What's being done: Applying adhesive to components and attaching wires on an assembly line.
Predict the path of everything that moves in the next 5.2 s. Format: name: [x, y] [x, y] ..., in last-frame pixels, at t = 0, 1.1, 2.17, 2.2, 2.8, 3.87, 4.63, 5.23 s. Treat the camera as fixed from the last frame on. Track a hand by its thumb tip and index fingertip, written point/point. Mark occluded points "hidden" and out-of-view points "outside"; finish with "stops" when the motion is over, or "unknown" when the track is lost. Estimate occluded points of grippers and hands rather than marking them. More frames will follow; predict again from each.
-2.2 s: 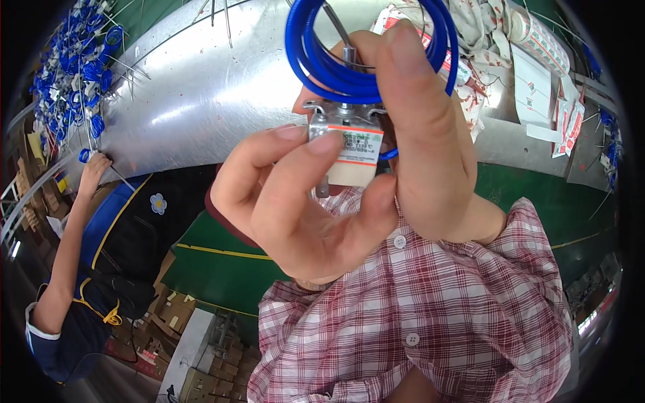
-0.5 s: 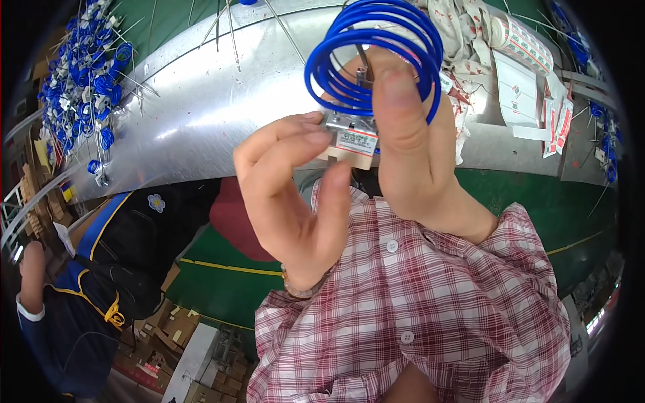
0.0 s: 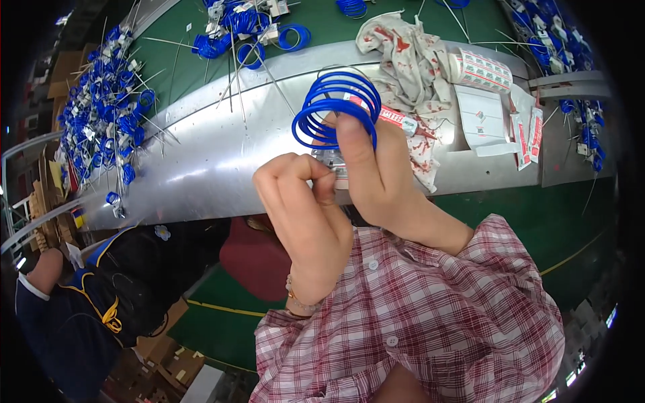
thermostat with blue coil: [336, 136] [381, 118] [544, 148] [543, 145] [500, 106] [571, 162] [551, 134] [366, 70]
thermostat with blue coil: hidden [254, 101] [254, 101] [254, 101] [246, 81] [233, 106] [235, 137] [271, 151]
left hand: [323, 178]/[318, 165] [376, 163]/[369, 163] [473, 123]/[480, 111] [473, 127]/[481, 113] [263, 86]/[235, 77] [449, 150]/[457, 155] [229, 107]/[206, 103] [270, 160]/[240, 147]
right hand: [338, 128]/[326, 135] [405, 102]/[361, 105] [566, 148]/[532, 124] [564, 145]/[530, 122] [524, 93]/[481, 84] [586, 164]/[570, 143] [556, 123]/[541, 122] [345, 93]/[341, 74]

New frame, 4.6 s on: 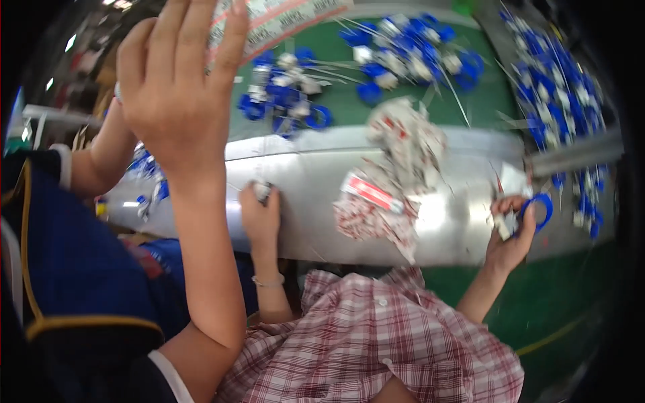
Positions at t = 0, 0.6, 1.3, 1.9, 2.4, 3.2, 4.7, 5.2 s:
thermostat with blue coil: [522, 217] [360, 167] [289, 173] [299, 178] [311, 176] [335, 178] [285, 242] [315, 202]
thermostat with blue coil: [262, 191] [288, 210] [291, 185] [312, 176] [328, 170] [340, 178] [306, 230] [322, 217]
left hand: [261, 169]/[244, 161] [284, 218]/[264, 204] [280, 204]/[232, 178] [274, 206]/[234, 178] [281, 209]/[238, 178] [294, 217]/[260, 177] [252, 224]/[250, 204] [273, 210]/[267, 203]
right hand: [529, 206]/[514, 207] [342, 183]/[344, 166] [280, 167]/[262, 153] [298, 157]/[270, 150] [300, 183]/[287, 133] [328, 233]/[318, 133] [278, 262]/[263, 191] [279, 244]/[279, 170]

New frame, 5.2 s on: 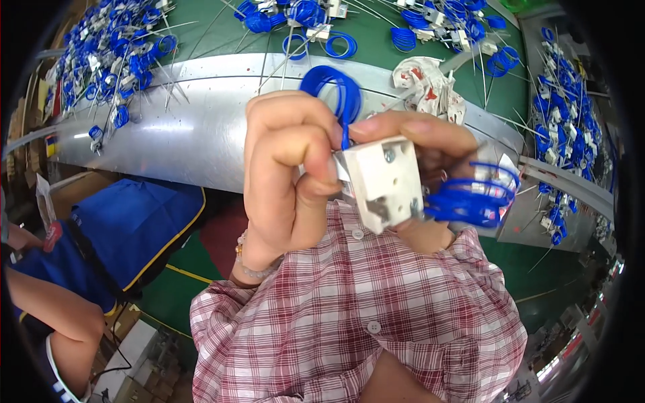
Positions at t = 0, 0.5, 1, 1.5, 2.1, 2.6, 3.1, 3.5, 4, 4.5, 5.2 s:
thermostat with blue coil: [464, 199] [394, 164] [423, 164] [501, 225] [502, 272] [505, 262] [509, 260] [507, 237] [498, 236] [494, 179] [492, 111]
thermostat with blue coil: [375, 176] [311, 162] [348, 158] [494, 200] [510, 251] [511, 242] [514, 242] [517, 228] [508, 221] [493, 158] [470, 110]
red and white adhesive tube: hidden hidden hidden hidden hidden hidden [393, 146] [393, 146] [394, 156] [384, 151] [368, 145]
left hand: [356, 174]/[332, 157] [282, 168]/[252, 156] [312, 168]/[288, 149] [469, 209]/[474, 208] [505, 166]/[502, 160] [494, 166]/[497, 158] [505, 160]/[508, 150] [409, 171]/[427, 158] [385, 161]/[404, 151] [355, 158]/[357, 133] [364, 154]/[356, 126]
right hand: [372, 231]/[403, 127] [344, 217]/[338, 131] [384, 203]/[387, 137] [510, 225]/[507, 174] [510, 275]/[519, 254] [513, 267]/[520, 245] [517, 266]/[525, 240] [526, 240]/[535, 215] [516, 246]/[526, 210] [508, 186]/[506, 150] [497, 118]/[482, 81]

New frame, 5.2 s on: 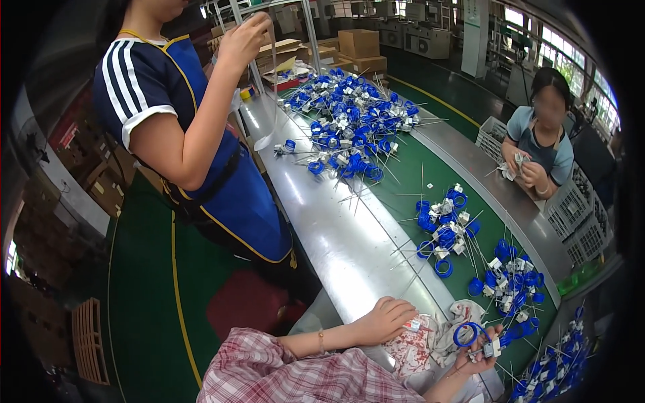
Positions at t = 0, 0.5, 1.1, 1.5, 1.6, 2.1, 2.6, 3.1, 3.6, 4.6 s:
thermostat with blue coil: [494, 346] [421, 303] [386, 289] [382, 290] [379, 288] [363, 280] stops
thermostat with blue coil: [481, 341] [403, 290] [371, 278] [370, 268] [367, 268] [355, 261] stops
left hand: [402, 330]/[415, 310] [390, 307]/[393, 284] [373, 291]/[373, 272] [368, 293]/[372, 276] [368, 295]/[370, 277] [351, 286]/[348, 267] [346, 280]/[334, 269] [343, 277]/[340, 268] [345, 278]/[337, 269] [348, 279]/[337, 266]
right hand: [494, 350]/[499, 326] [404, 296]/[418, 286] [377, 283]/[390, 279] [381, 290]/[397, 283] [374, 292]/[393, 283] [346, 288]/[370, 274] [355, 285]/[364, 272] [359, 283]/[369, 269] [356, 286]/[364, 273] [357, 285]/[364, 274]

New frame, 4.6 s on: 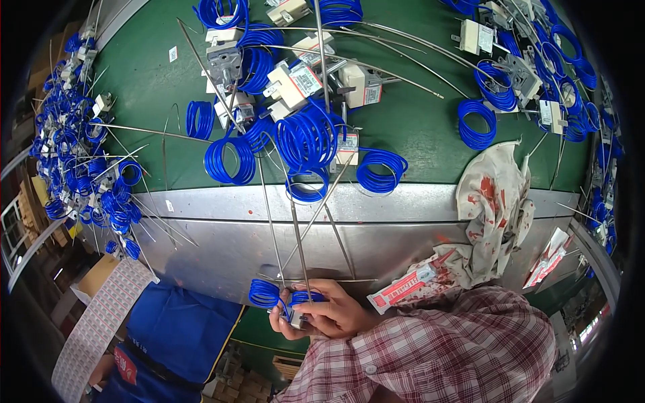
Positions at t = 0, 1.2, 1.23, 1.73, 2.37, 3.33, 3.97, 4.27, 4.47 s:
thermostat with blue coil: [303, 306] [305, 294] stops
thermostat with blue coil: [269, 299] [264, 274] stops
thermostat with blue coil: [233, 136] [234, 156] [233, 158] [242, 144] [220, 135] [223, 154] [111, 336] [274, 381] [352, 392]
left hand: [299, 302]/[276, 319] [204, 180]/[201, 152] [208, 183]/[204, 157] [237, 138]/[228, 107] [209, 117]/[191, 114] [222, 153]/[200, 129] [111, 339]/[81, 343] [275, 393]/[198, 379] [355, 393]/[295, 381]
right hand: [313, 310]/[301, 306] [321, 304]/[305, 294] [321, 305]/[305, 294] [321, 304]/[302, 296] [321, 305]/[302, 296] [322, 302]/[304, 293] [323, 302]/[305, 293] [327, 322]/[312, 301] [385, 390]/[334, 342]

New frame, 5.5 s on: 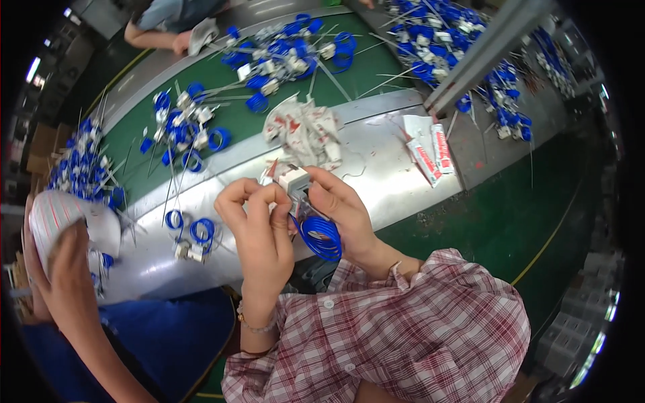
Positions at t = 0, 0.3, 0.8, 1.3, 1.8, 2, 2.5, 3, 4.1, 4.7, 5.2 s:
thermostat with blue coil: [307, 207] [405, 188] [459, 186] [436, 185] [509, 193] [499, 193] [502, 193] [324, 200] [326, 189] stops
roll of printed labels: hidden hidden hidden hidden hidden hidden [354, 138] [354, 138] [356, 131] [357, 127] [352, 124]
left hand: [284, 202]/[280, 195] [390, 180]/[392, 169] [453, 182]/[458, 171] [422, 178]/[429, 170] [432, 155]/[431, 147] [423, 130]/[425, 124] [418, 128]/[415, 118] [336, 197]/[308, 169] [347, 128]/[343, 126] [344, 118]/[341, 124] [341, 119]/[343, 122]
right hand: [317, 184]/[293, 170] [428, 170]/[408, 151] [485, 177]/[465, 157] [459, 172]/[435, 157] [528, 196]/[516, 177] [520, 190]/[506, 173] [517, 180]/[498, 162] [323, 171]/[321, 163] [372, 131]/[372, 125] [372, 126]/[375, 117] [356, 126]/[354, 103]

